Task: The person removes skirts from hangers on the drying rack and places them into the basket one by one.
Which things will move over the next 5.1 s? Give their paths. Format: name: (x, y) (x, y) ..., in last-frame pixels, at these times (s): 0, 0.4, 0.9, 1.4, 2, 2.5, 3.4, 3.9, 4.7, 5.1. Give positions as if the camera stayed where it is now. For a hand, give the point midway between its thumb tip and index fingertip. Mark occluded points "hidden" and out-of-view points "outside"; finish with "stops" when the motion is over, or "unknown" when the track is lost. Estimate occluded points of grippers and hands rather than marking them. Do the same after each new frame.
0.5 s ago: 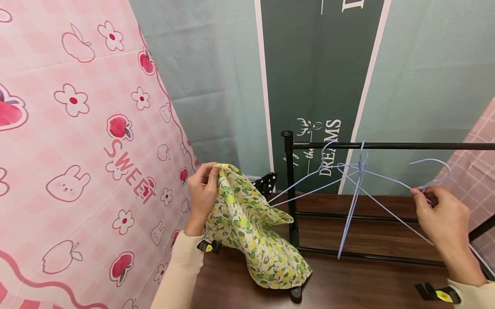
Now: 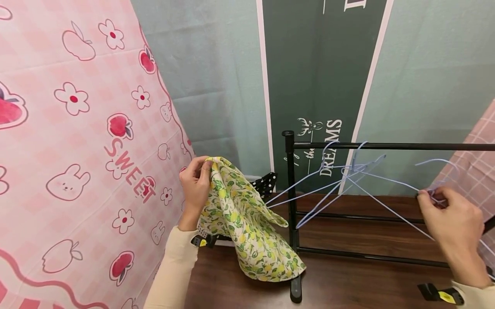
yellow lemon-print skirt: (246, 223) (236, 217) (229, 207) (227, 190) (221, 179) (216, 170) (231, 198) (238, 206) stops
light blue wire hanger: (416, 204) (421, 206) (429, 209) (427, 211) (415, 209) (407, 206) (401, 200) (395, 195) (394, 193) (392, 190)
left hand: (215, 160) (204, 152) (196, 140) (192, 128) (184, 119) (182, 112) (215, 145) (230, 166) (244, 200) (246, 212)
right hand: (440, 196) (450, 202) (462, 207) (455, 205) (443, 201) (434, 197) (424, 189) (417, 181) (415, 179) (410, 174)

